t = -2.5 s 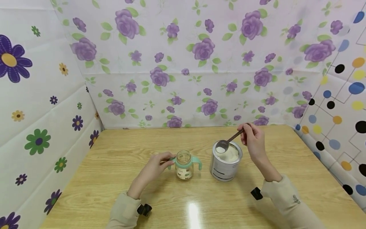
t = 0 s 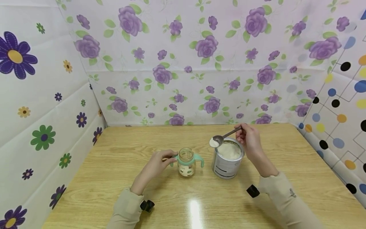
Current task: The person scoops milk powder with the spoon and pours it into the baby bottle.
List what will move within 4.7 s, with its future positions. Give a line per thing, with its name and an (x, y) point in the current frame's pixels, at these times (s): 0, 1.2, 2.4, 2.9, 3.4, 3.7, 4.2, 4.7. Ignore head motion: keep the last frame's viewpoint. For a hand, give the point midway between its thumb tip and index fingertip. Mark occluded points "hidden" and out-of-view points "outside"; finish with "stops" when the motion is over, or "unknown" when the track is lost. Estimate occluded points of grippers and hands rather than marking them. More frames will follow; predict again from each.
dark brown spoon: (225, 135) (203, 140) (195, 158) (197, 156) (200, 153) (200, 152) (199, 153) (200, 150)
right hand: (235, 125) (212, 130) (196, 162) (200, 159) (205, 153) (206, 151) (205, 149) (209, 145)

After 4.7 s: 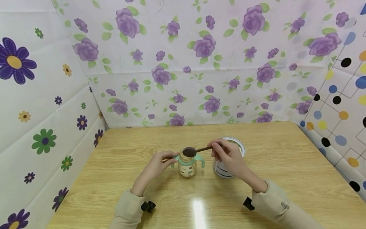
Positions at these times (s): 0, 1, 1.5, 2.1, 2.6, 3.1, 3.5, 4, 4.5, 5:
dark brown spoon: (200, 150) (208, 144) (227, 135) (242, 139) (242, 148) (234, 151) (233, 152) (232, 152) (233, 148) (233, 144)
right hand: (208, 145) (220, 139) (239, 129) (248, 132) (242, 139) (235, 139) (235, 140) (236, 137) (240, 134) (239, 132)

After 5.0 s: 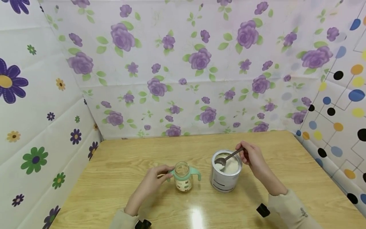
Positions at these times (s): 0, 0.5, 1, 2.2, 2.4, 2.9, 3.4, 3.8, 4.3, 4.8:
dark brown spoon: (229, 156) (231, 154) (235, 152) (228, 145) (223, 145) (209, 151) (198, 155) (193, 158) (189, 165) (191, 166)
right hand: (236, 144) (238, 142) (244, 141) (239, 135) (234, 135) (219, 139) (206, 144) (199, 150) (194, 159) (195, 164)

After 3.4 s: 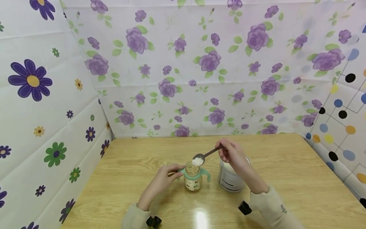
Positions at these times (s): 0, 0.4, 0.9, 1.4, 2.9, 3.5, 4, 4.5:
dark brown spoon: (208, 154) (203, 157) (199, 163) (201, 164) (206, 159) (224, 147) (240, 145) (245, 146)
right hand: (216, 143) (209, 149) (204, 158) (205, 162) (214, 155) (230, 143) (243, 140) (243, 141)

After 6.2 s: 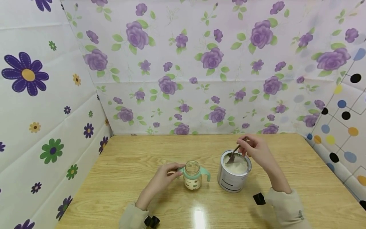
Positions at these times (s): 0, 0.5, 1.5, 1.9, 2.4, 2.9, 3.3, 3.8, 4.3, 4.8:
dark brown spoon: (235, 151) (233, 156) (239, 150) (238, 150) (236, 150) (234, 150) (231, 149) (225, 150) (219, 153) (213, 156)
right hand: (234, 141) (234, 145) (246, 136) (245, 136) (243, 136) (242, 137) (239, 138) (233, 140) (226, 144) (220, 147)

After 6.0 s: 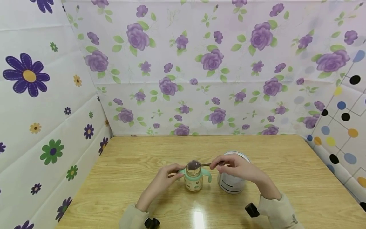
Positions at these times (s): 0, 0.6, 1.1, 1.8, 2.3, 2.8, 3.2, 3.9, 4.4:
dark brown spoon: (205, 165) (210, 161) (217, 157) (229, 151) (240, 149) (244, 152) (243, 155) (237, 164) (239, 160)
right hand: (212, 165) (219, 158) (225, 153) (239, 145) (248, 141) (247, 145) (242, 149) (237, 154) (243, 146)

